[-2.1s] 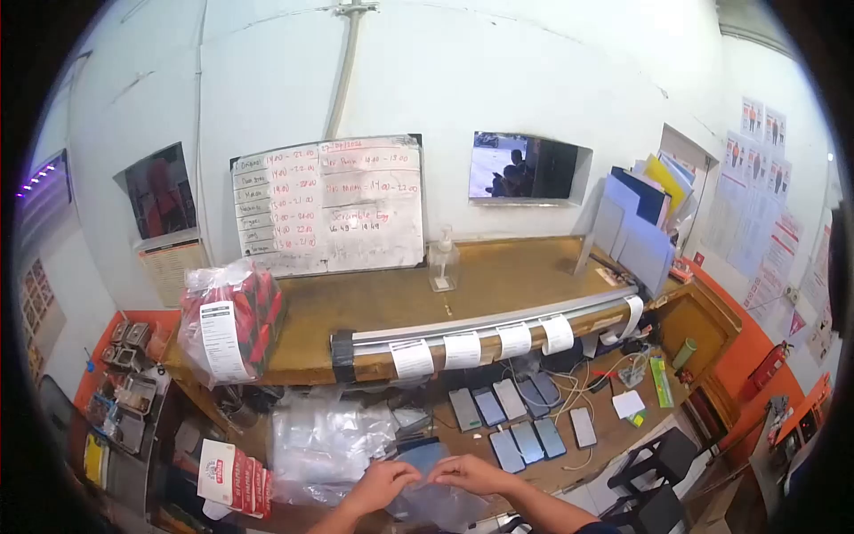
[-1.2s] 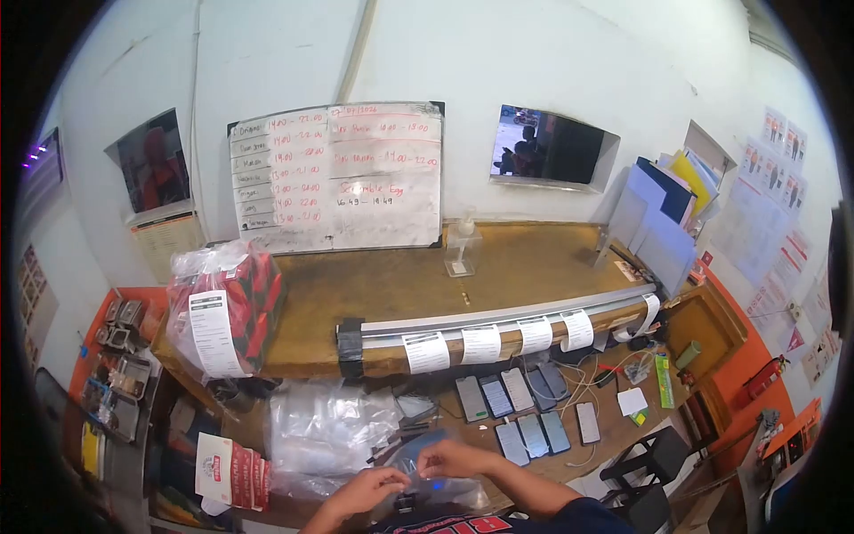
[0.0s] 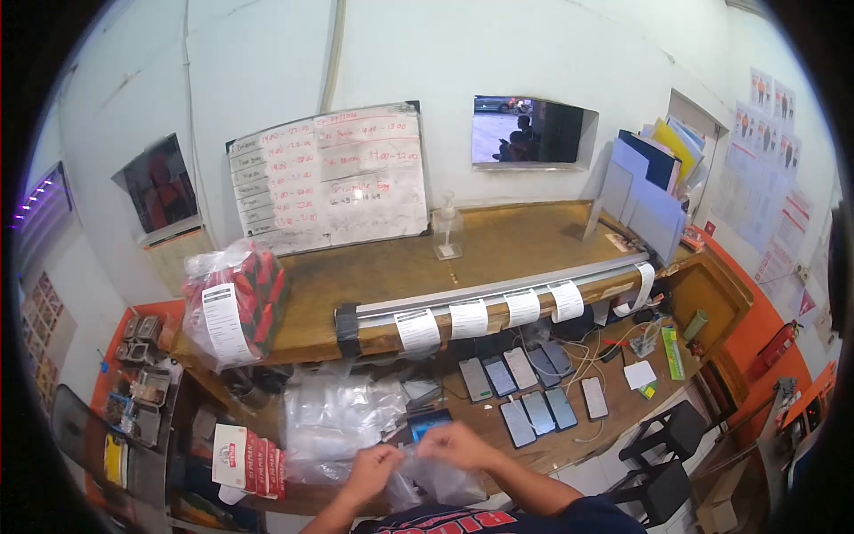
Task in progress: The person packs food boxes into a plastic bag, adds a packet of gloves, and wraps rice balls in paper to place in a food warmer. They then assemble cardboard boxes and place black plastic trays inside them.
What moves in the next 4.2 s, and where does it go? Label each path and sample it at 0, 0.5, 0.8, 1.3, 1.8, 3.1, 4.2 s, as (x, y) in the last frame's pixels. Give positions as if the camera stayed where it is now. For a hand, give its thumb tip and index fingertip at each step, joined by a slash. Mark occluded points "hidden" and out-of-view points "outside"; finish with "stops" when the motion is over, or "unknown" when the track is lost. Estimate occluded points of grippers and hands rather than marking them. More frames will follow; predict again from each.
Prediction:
clear plastic carrier bag: (432, 481) (433, 485) (435, 486) (444, 492) (428, 478) (379, 455) (337, 497)
left hand: (398, 455)/(400, 460) (394, 467)/(398, 465) (398, 471)/(399, 469) (411, 484)/(413, 479) (400, 471)/(387, 473) (309, 469)/(305, 474) (284, 525)/(276, 519)
right hand: (421, 465)/(423, 465) (420, 461)/(422, 461) (420, 461)/(420, 461) (424, 475)/(426, 469) (433, 448)/(431, 451) (460, 420)/(461, 421) (385, 452)/(384, 454)

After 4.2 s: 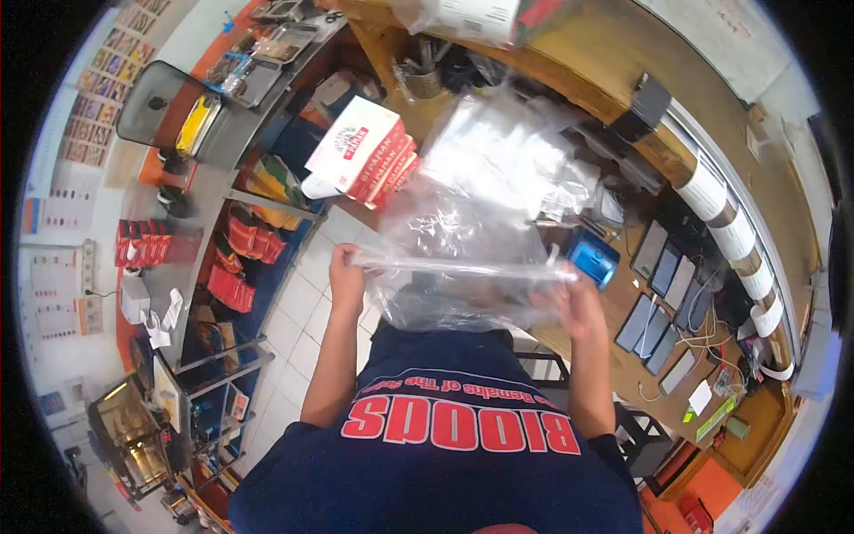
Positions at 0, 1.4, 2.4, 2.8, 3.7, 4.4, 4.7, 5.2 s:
clear plastic carrier bag: (460, 274) (357, 236) (437, 230) (427, 234) (423, 244) (411, 270) (412, 251) (420, 239)
red and white food box: (355, 144) (420, 224) (465, 281) (464, 235) (456, 264) (333, 218) stops
red and white food box: (383, 168) (383, 168) (383, 168) (383, 168) (383, 168) (376, 196) (422, 251) (373, 214)
red and white food box: (396, 175) (396, 175) (396, 175) (396, 175) (396, 175) (396, 175) (396, 175) (381, 160)
left hand: (363, 262)/(359, 250) (366, 206)/(376, 185) (441, 177)/(439, 187) (376, 216)/(372, 211) (375, 238)/(370, 219) (379, 228)/(379, 227) (378, 224)/(380, 218) (367, 246)/(371, 238)
right hand: (562, 270)/(556, 268) (439, 216)/(431, 201) (487, 256)/(465, 258) (457, 224)/(491, 216) (449, 240)/(488, 242) (345, 191)/(380, 146) (399, 244)/(428, 227) (347, 155)/(389, 139)

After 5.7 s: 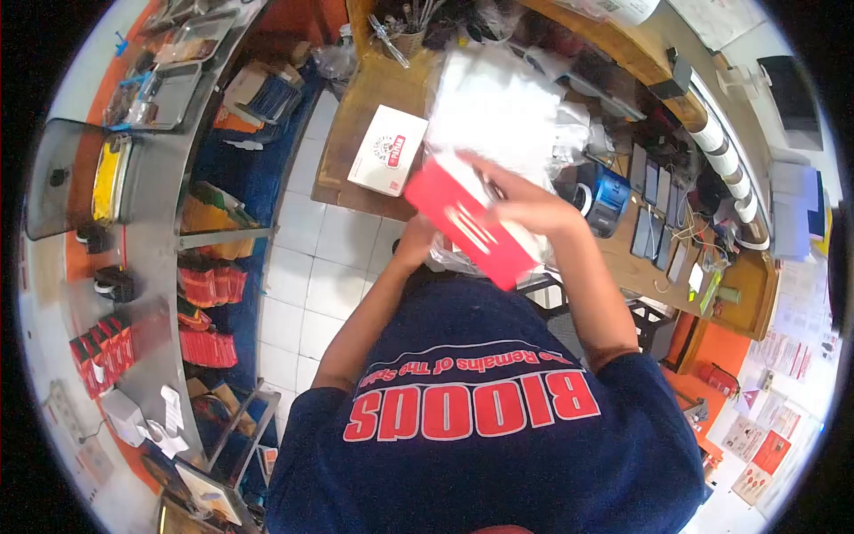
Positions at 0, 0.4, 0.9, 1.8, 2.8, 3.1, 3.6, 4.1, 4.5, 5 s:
clear plastic carrier bag: (487, 247) (500, 219) (516, 214) (515, 216) (535, 208) (543, 200) (540, 199) (526, 195) (520, 197) (522, 209)
red and white food box: (474, 219) (502, 205) (542, 201) stops
red and white food box: (388, 151) (388, 151) (387, 149) (491, 225) (480, 192) stops
red plastic glove packet: hidden hidden hidden hidden hidden hidden hidden (561, 50) (559, 46) (588, 82)
left hand: (438, 221)/(440, 208) (458, 228)/(448, 215) (460, 250)/(456, 227) (470, 207)/(465, 207) (511, 215)/(498, 221) (540, 188)/(527, 177) (546, 218)/(504, 203) (539, 232)/(482, 233) (529, 249)/(466, 249) (548, 267)/(469, 264)
right hand: (483, 222)/(463, 154) (490, 200)/(542, 166) (378, 169)/(409, 138) (510, 240)/(519, 201) (593, 116)/(589, 117) (589, 178)/(584, 177) (606, 146)/(596, 152) (577, 38)/(572, 32) (571, 33)/(565, 28) (613, 31)/(606, 27)

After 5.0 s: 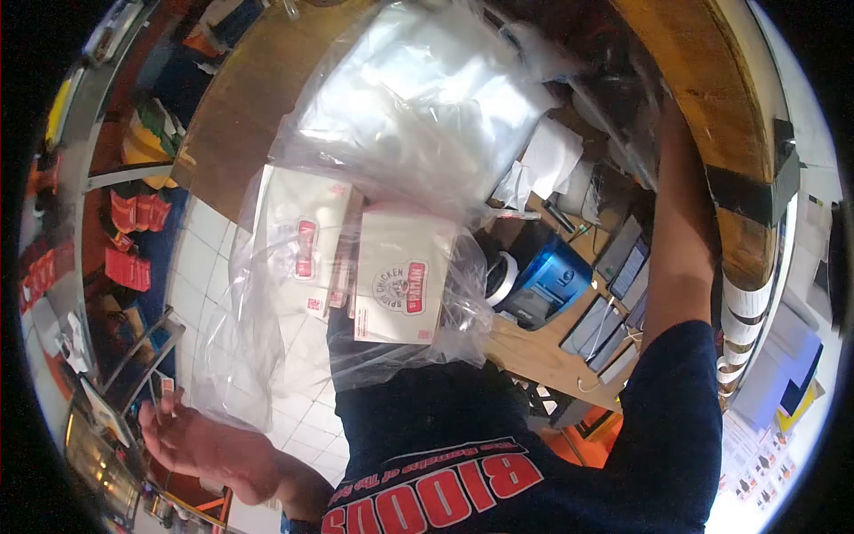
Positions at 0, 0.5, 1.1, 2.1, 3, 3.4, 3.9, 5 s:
red plastic glove packet: (609, 93) (676, 308) (742, 434) (749, 471) (758, 460) (749, 466) (722, 351) (683, 305)
left hand: (229, 477)/(143, 415) (590, 318)/(547, 250) (577, 255)/(538, 195) (595, 250)/(560, 210) (596, 246)/(571, 203) (572, 207)/(549, 176) (553, 130)/(535, 108) (535, 154)/(513, 110)
right hand: (671, 53)/(663, 44) (640, 270)/(613, 251) (607, 339)/(633, 308) (575, 378)/(586, 364) (574, 388)/(587, 381) (602, 423)/(609, 407) (591, 382)/(589, 382) (669, 354)/(664, 313)

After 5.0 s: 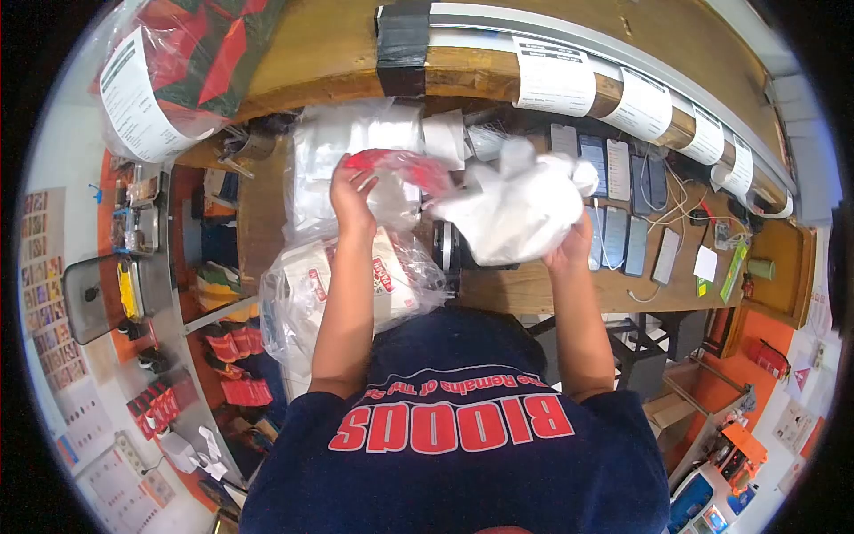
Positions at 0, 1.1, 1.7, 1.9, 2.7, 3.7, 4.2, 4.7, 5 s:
clear plastic carrier bag: (347, 294) (347, 294) (347, 294) (347, 294) (347, 294) (375, 310) (357, 294) (345, 284) (334, 289)
red plastic glove packet: (398, 174) (425, 257) (425, 257) (425, 257) (436, 189) (393, 355) (326, 378) (289, 390) (275, 394)
stack of translucent disposable gloves: (518, 207) (414, 201) (405, 196) (406, 194) (437, 143) hidden hidden hidden hidden
clear disposable gloves: hidden hidden (521, 200) (479, 227) (589, 217) (449, 320) hidden hidden hidden
left hand: (357, 168)/(350, 153) (421, 197)/(422, 183) (400, 189)/(400, 178) (405, 189)/(403, 175) (411, 113)/(417, 140) (323, 273)/(316, 257) unknown
right hand: (569, 201)/(541, 175) (459, 156)/(468, 169) (552, 156)/(546, 148) (450, 179)/(458, 173) (609, 204)/(608, 200) (477, 344)/(458, 327) unknown

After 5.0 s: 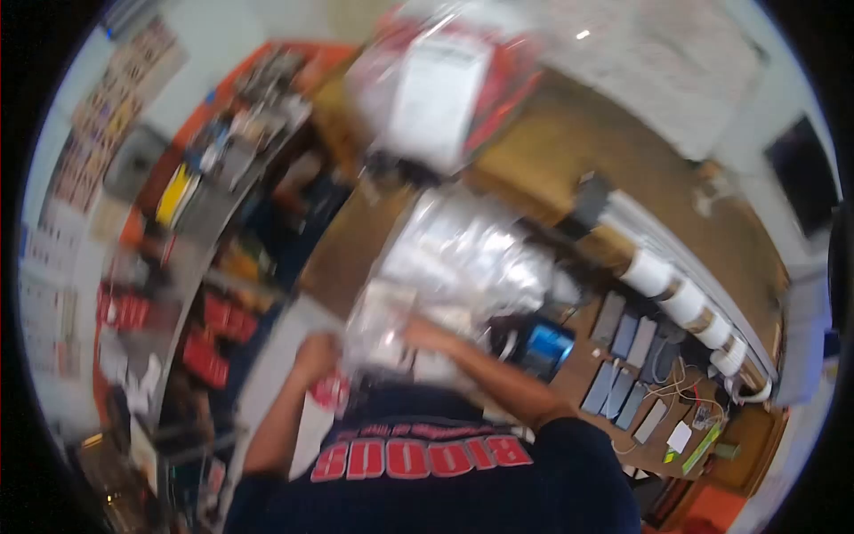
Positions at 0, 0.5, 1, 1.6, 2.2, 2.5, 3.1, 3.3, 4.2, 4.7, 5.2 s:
clear plastic carrier bag: (407, 336) (400, 325) (361, 311) (382, 332) (399, 362) (416, 376) (411, 335) (413, 333) (395, 333) (419, 354) (428, 342)
red and white food box: (447, 334) (447, 334) (447, 334) (447, 334) (437, 354) (451, 368) (446, 338) stops
red and white food box: (384, 320) (384, 320) (384, 320) (384, 320) (387, 342) (393, 360) (390, 320) stops
red plastic glove packet: (328, 390) (237, 293) (265, 129) hidden hidden hidden hidden hidden hidden hidden hidden
left hand: (338, 351)/(335, 346) (298, 318)/(306, 315) (303, 145)/(294, 139) (307, 355)/(329, 342) (323, 397)/(334, 391) (322, 388)/(324, 375) (409, 347)/(412, 328) (412, 341)/(415, 325) (404, 347)/(415, 326) (415, 349)/(421, 331) (428, 361)/(429, 351)
right hand: (396, 333)/(385, 309) (331, 321)/(333, 308) (394, 370)/(412, 363) (474, 381)/(502, 380) (445, 410)/(444, 404) (490, 436)/(492, 421) (408, 344)/(413, 325) (404, 351)/(401, 328) (400, 326)/(406, 312) (444, 362)/(454, 328) (787, 275)/(794, 268)

